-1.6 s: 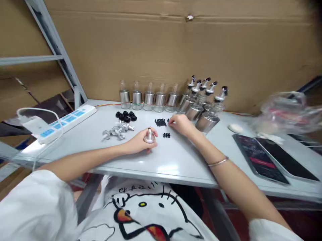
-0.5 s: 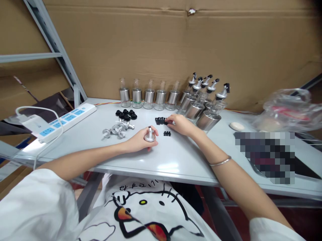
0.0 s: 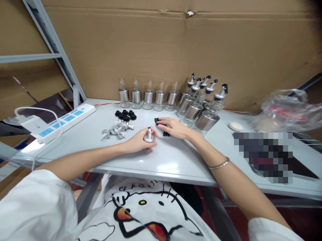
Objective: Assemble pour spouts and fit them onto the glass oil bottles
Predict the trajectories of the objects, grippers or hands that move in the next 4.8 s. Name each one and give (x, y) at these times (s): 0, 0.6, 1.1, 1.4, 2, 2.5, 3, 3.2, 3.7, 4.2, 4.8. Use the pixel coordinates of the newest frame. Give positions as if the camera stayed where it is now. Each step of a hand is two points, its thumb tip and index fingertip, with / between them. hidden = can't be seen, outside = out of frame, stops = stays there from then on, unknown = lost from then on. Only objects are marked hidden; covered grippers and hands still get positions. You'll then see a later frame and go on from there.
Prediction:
left hand: (159, 144)/(156, 138) (159, 145)/(156, 138) (159, 145)/(156, 139) (159, 145)/(156, 139) (159, 144)/(154, 137) (158, 148)/(154, 144) (159, 151)/(158, 148) (160, 150)/(157, 143) (160, 141)/(154, 142) (157, 135)/(156, 132) (155, 129)/(152, 135)
right hand: (158, 126)/(155, 124) (156, 129)/(155, 129) (156, 128)/(155, 125) (158, 125)/(157, 129) (153, 129)/(146, 129) (156, 129)/(149, 132) (156, 131)/(154, 137) (159, 130)/(160, 136) (154, 127)/(159, 136) (155, 124)/(162, 133) (155, 124)/(162, 135)

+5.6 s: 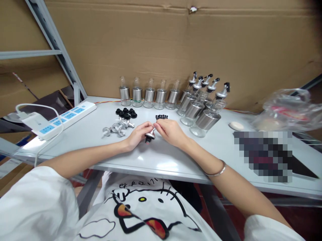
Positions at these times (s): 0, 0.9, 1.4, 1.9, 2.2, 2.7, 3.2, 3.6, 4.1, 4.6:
silver spout body: (151, 133) (150, 132) (149, 133) (150, 132) (152, 132) (153, 127) (155, 124) (152, 128) (152, 129) (155, 130)
black ribbed stopper: (148, 139) (147, 136) (147, 136) (148, 136) (148, 136) (149, 130) (150, 125) (148, 128) stops
left hand: (156, 126)/(152, 131) (154, 127)/(151, 131) (154, 127)/(152, 131) (155, 126)/(153, 131) (157, 123)/(156, 130) (153, 125)/(154, 124) (151, 129)/(152, 126) (147, 131)/(143, 128) (149, 131)/(141, 130) (151, 121)/(136, 132)
right hand: (154, 124)/(158, 132) (166, 120)/(162, 121) (174, 129)/(169, 130) (171, 125)/(166, 128) (157, 124)/(155, 129) (154, 127)/(159, 132) (155, 124)/(159, 131) (152, 127)/(154, 135) (154, 130)/(153, 130) (160, 127)/(156, 129)

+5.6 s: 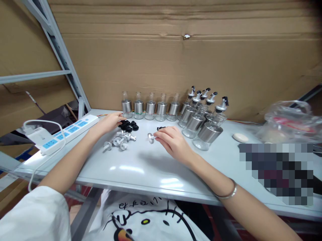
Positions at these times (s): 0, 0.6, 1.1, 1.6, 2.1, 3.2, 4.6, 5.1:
silver spout body: (151, 138) (141, 145) (136, 147) hidden hidden hidden hidden hidden
glass oil bottle with steel sleeve: (210, 132) (210, 132) (210, 132) (210, 132) (210, 132) (220, 132) (155, 164) (153, 166)
assembled silver and black pour spout: (222, 105) (222, 105) (222, 105) (222, 105) (222, 105) (234, 102) (159, 136) (159, 140)
left hand: (122, 122)/(126, 121) (124, 123)/(127, 122) (135, 156)/(142, 147) (140, 145)/(140, 145) (159, 173)/(163, 167) (157, 169)/(162, 166) (151, 189)/(168, 157) (151, 185)/(162, 166)
right hand: (158, 138)/(154, 138) (149, 159)/(140, 154) (148, 163)/(137, 156) (151, 149)/(143, 145) (229, 104)/(249, 97) (228, 109)/(222, 113) (160, 146)/(152, 139) (156, 152)/(151, 140)

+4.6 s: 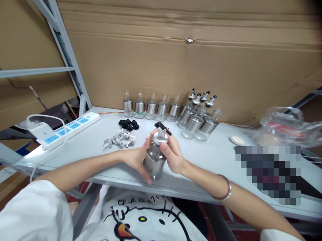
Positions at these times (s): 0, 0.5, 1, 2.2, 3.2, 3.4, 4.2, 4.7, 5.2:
glass oil bottle with steel sleeve: (154, 162) (153, 165) (155, 165) (175, 167) (211, 134) stops
assembled silver and black pour spout: (160, 135) (161, 138) (164, 132) (202, 143) (262, 105) (235, 104) (266, 108) (238, 112) (225, 111)
steel-sleeved bottle with pour spout: (188, 116) (188, 116) (188, 116) (188, 116) (188, 116) (188, 116) (186, 111) (192, 120) (193, 123)
steel-sleeved bottle with pour spout: hidden hidden hidden hidden (203, 116) (203, 116) (237, 123) (219, 123) (210, 123)
left hand: (151, 186)/(167, 156) (151, 182)/(161, 164) (153, 187)/(158, 172) (156, 186)/(164, 162) (188, 110)/(187, 102) (190, 109)/(189, 99) (195, 102)/(196, 97) (200, 114)/(200, 107) (202, 117)/(200, 109)
right hand: (162, 144)/(154, 138) (158, 150)/(153, 138) (166, 140)/(157, 136) (194, 159)/(187, 139) (248, 104)/(251, 107) (225, 99)/(228, 104) (246, 108)/(264, 110) (226, 111)/(236, 113) (215, 113)/(222, 111)

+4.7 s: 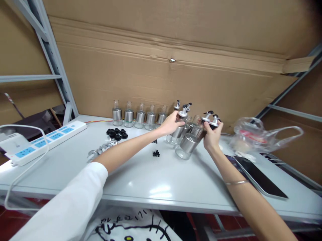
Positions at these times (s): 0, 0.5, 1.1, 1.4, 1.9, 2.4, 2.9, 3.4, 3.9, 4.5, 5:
assembled silver and black pour spout: (214, 122) (204, 121) (214, 117) (203, 107) (197, 105) (227, 97) (216, 109) (205, 112) stops
steel-sleeved bottle with pour spout: (176, 130) (178, 132) (182, 128) stops
steel-sleeved bottle with pour spout: (200, 132) (193, 132) stops
steel-sleeved bottle with pour spout: hidden hidden (171, 121) (171, 121) (173, 122) (176, 114) (174, 120) (173, 126) (171, 127) stops
steel-sleeved bottle with pour spout: hidden hidden hidden hidden (188, 118) (207, 115) (202, 123) (193, 126) (192, 126) hidden hidden
left hand: (183, 123)/(183, 118) (186, 126)/(184, 119) (177, 112)/(176, 106) (178, 111)/(176, 97) (180, 114)/(183, 106) (188, 101)/(192, 94) (184, 110)/(185, 103) (184, 117)/(183, 110) (183, 120)/(179, 111) (185, 114)/(187, 116) (188, 114)/(191, 117)
right hand: (205, 122)/(214, 123) (197, 123)/(203, 121) (206, 116)/(213, 117) (193, 108)/(200, 108) (186, 107)/(194, 106) (212, 99)/(226, 98) (203, 110)/(214, 109) (194, 115)/(202, 113) (198, 117)/(199, 115) stops

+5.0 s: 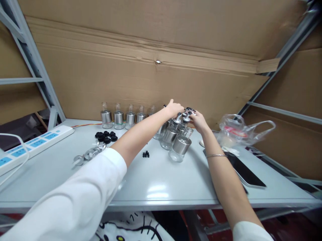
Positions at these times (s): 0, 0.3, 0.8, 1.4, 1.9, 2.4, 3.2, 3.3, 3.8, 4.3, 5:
assembled silver and black pour spout: (191, 112) (191, 112) (191, 113) (190, 117) (190, 120) (190, 124) (192, 121) (191, 121) (191, 120) (142, 139) (130, 159)
left hand: (176, 114)/(179, 117) (175, 115)/(178, 117) (171, 111)/(174, 113) (161, 126)/(157, 111) (165, 131)/(163, 119) (173, 142)/(162, 118) (187, 153)/(186, 133) (187, 152)/(185, 134) (177, 144)/(185, 138) (157, 172)/(154, 157) (136, 168)/(130, 167)
right hand: (185, 114)/(187, 112) (185, 114)/(187, 113) (185, 115)/(186, 113) (186, 115)/(184, 119) (181, 118)/(180, 120) (187, 134)/(182, 126) (188, 134)/(188, 121) (186, 133)/(186, 122) (189, 130)/(189, 123) (142, 137)/(144, 137) (127, 168)/(132, 154)

